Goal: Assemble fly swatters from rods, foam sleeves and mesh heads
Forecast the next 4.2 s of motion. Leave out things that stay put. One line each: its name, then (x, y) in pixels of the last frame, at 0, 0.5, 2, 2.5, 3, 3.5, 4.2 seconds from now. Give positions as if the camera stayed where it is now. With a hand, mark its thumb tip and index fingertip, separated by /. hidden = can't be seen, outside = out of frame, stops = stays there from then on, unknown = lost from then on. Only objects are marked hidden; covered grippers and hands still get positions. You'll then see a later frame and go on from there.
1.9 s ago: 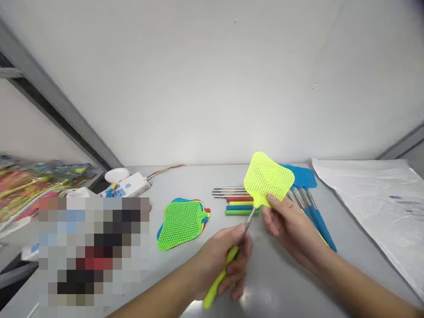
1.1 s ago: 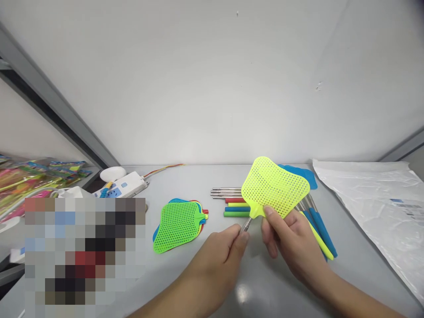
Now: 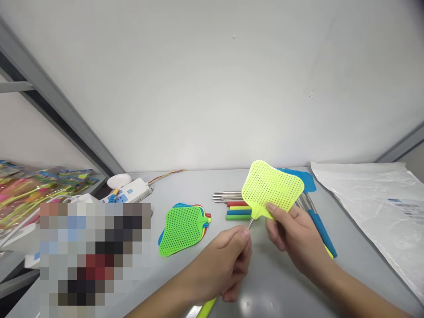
neon yellow fly swatter: (252, 221) (269, 211) (288, 205) (287, 204) (307, 201) (303, 203) (311, 203)
left hand: (247, 227)/(244, 255) (252, 237)/(250, 263) (253, 237)/(242, 263) (246, 237)/(234, 261) (239, 240)/(219, 260) (246, 241)/(229, 265) (249, 244)/(232, 267)
right hand: (268, 202)/(278, 239) (258, 214)/(248, 222) (304, 183)/(291, 199) (275, 200)/(263, 214) (329, 177)/(315, 190) (273, 216)/(261, 228) (278, 210)/(267, 223)

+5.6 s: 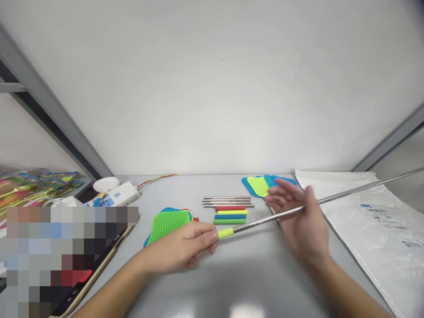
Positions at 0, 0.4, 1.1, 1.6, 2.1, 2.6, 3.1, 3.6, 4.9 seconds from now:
neon yellow fly swatter: (311, 205) (311, 214) (302, 203) (300, 227) (273, 210) (264, 222) (248, 210) (246, 206) (289, 206)
left hand: (220, 231)/(211, 252) (217, 230)/(208, 250) (204, 225)/(192, 241) (219, 238)/(206, 254) (206, 225)/(193, 242) (232, 238)/(221, 261) (217, 226)/(207, 248) (217, 222)/(214, 244) (240, 267)/(243, 274)
right hand: (306, 186)/(279, 182) (288, 196)/(264, 195) (325, 179)/(296, 174) (272, 207)/(243, 209) (313, 187)/(275, 185) (271, 208)/(245, 197) (281, 195)/(275, 194) (251, 208)/(242, 208) (292, 212)/(298, 224)

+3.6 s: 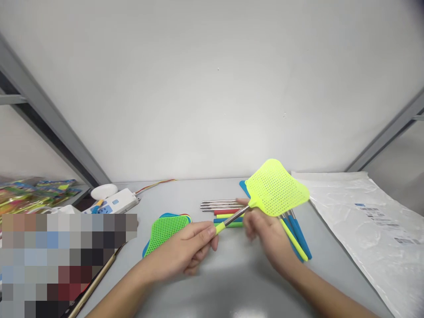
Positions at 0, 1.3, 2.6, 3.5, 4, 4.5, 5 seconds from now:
neon yellow fly swatter: (244, 210) (286, 209) (269, 217) stops
telescopic metal rod: hidden hidden (211, 196) (271, 206) (262, 214) (274, 211) (240, 210)
green foam sleeve: (233, 225) (233, 225) (233, 225) (231, 233) (232, 251) (247, 258) (225, 247)
left hand: (216, 226)/(214, 248) (240, 271)/(243, 278) (234, 271)/(226, 273) (218, 244)/(217, 235) (230, 251)/(229, 248) (246, 257)/(240, 252) (234, 248)/(218, 255)
right hand: (249, 211)/(240, 212) (289, 215)/(296, 226) (217, 196)/(219, 199) (281, 187)/(273, 208) (273, 194)/(264, 216) (293, 189)/(275, 219) (255, 180)/(243, 217)

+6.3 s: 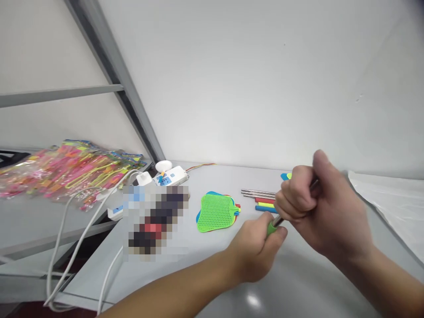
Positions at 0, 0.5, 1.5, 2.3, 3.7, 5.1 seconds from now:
telescopic metal rod: (295, 202) (273, 218) (328, 207) (272, 245) (294, 263) (257, 268)
green foam sleeve: (270, 229) (268, 226) (294, 218) (258, 215) (263, 242) (227, 283)
left hand: (284, 229)/(278, 239) (275, 230)/(273, 237) (272, 227)/(265, 237) (247, 190)/(262, 201) (241, 230)/(257, 237) (227, 296)/(223, 299)
right hand: (315, 152)/(312, 207) (315, 158)/(308, 214) (362, 176)/(359, 189) (274, 253)/(272, 272) (298, 272)/(290, 279) (266, 252)/(270, 254)

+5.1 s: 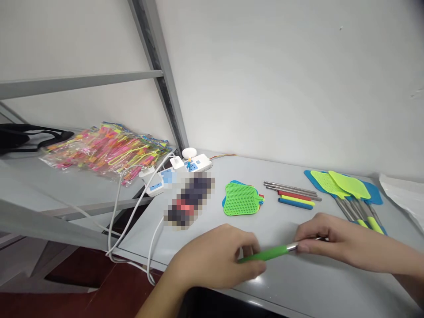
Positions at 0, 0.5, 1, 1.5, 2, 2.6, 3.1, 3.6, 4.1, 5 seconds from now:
telescopic metal rod: (291, 247) (205, 202) (246, 138) (309, 223) (302, 214) (301, 215) (303, 215) (304, 216) (300, 211) (297, 221)
green foam sleeve: (264, 255) (183, 248) (248, 171) (293, 248) (294, 241) (293, 244) (294, 244) (291, 246) (282, 245) (286, 246)
green mesh swatter head: (241, 200) (235, 202) (262, 191) (346, 169) (324, 176) (319, 175) (321, 176) (330, 178) (329, 176) (328, 182)
left hand: (265, 266)/(259, 268) (207, 209)/(214, 218) (250, 120)/(252, 147) (316, 208)/(332, 225) (310, 208)/(314, 205) (308, 207)/(313, 205) (310, 209)/(316, 207) (310, 211)/(320, 213) (308, 203)/(316, 214) (309, 204)/(308, 222)
right hand: (301, 235)/(302, 238) (241, 229)/(233, 196) (280, 202)/(269, 195) (370, 176)/(366, 171) (348, 177)/(342, 170) (337, 175)/(333, 167) (332, 177)/(324, 168) (336, 183)/(330, 185) (334, 186)/(359, 223) (315, 192)/(328, 213)

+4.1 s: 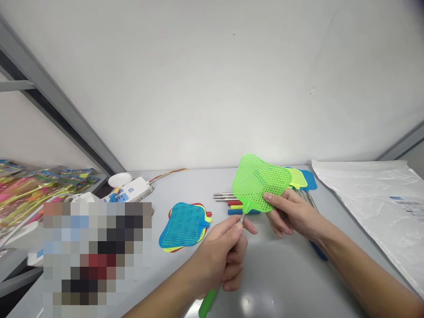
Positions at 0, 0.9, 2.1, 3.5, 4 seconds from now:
telescopic metal rod: (235, 234) (232, 250) (276, 215) (300, 199) (312, 192)
green foam sleeve: (211, 297) (213, 299) (201, 299) (190, 291) (188, 286)
green mesh swatter head: (260, 183) (260, 191) (372, 126) outside outside
left hand: (242, 221)/(252, 233) (244, 221)/(242, 248) (252, 240)/(246, 267) (246, 235)/(233, 262) (243, 236)/(227, 260)
right hand: (264, 194)/(289, 233) (246, 207)/(262, 229) (302, 168)/(301, 194) unknown

